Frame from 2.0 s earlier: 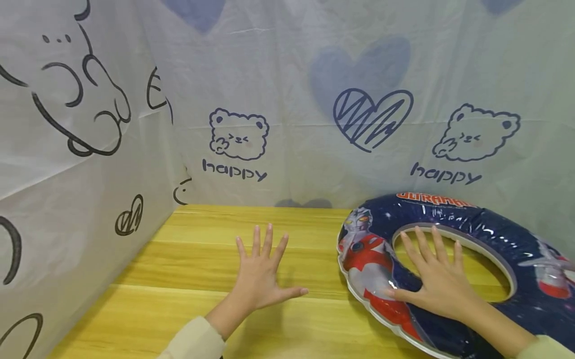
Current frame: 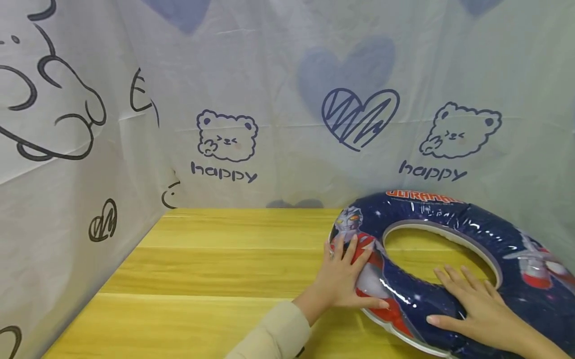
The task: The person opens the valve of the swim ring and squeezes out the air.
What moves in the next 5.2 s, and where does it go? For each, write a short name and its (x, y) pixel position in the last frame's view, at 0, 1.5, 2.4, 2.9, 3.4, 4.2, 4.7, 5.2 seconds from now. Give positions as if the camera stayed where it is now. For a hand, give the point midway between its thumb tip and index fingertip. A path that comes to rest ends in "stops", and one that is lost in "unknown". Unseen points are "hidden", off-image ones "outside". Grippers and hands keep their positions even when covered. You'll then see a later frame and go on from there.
inflatable swim ring, navy printed on one side and white on the other: (452, 271) (423, 270) (397, 268) (387, 269) (374, 269) (355, 268) (347, 268) (341, 267)
right hand: (424, 285) (384, 290) (363, 289) (377, 284) (392, 280) (387, 281) (379, 280) (376, 280)

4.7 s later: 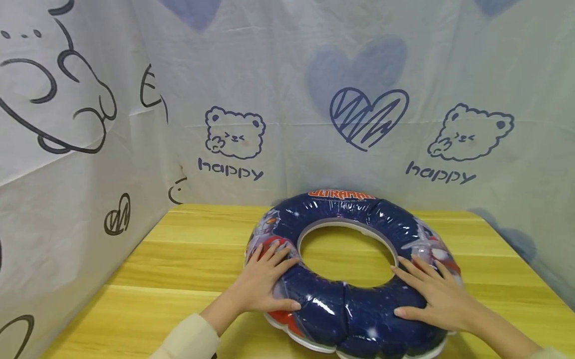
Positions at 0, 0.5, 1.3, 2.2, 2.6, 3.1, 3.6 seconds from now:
inflatable swim ring, navy printed on one side and white on the other: (352, 267) (346, 266) (331, 265) (323, 265) (324, 265) (325, 263) (327, 248)
right hand: (385, 280) (381, 281) (366, 277) (332, 289) (319, 314) (321, 310) (328, 270)

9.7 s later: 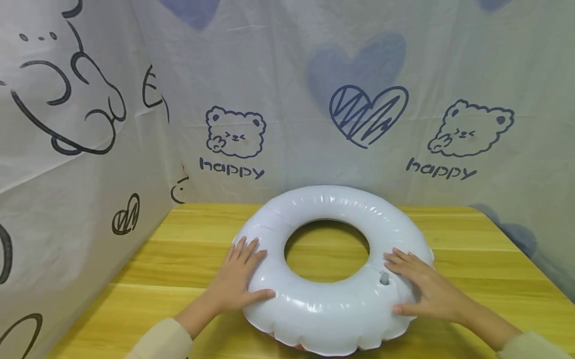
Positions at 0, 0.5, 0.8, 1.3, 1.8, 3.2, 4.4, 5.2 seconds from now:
left hand: (269, 265) (259, 256) (255, 251) (250, 242) (250, 237) (308, 282) (307, 287) unknown
right hand: (381, 280) (376, 287) (374, 291) (370, 293) (366, 293) (344, 280) stops

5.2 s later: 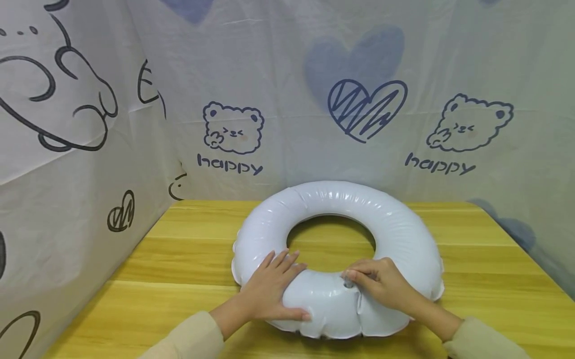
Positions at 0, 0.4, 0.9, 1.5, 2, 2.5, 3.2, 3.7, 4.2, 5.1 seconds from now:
right hand: (340, 270) (339, 269) (342, 265) (358, 248) (363, 262) (362, 268) (363, 274) (364, 275) unknown

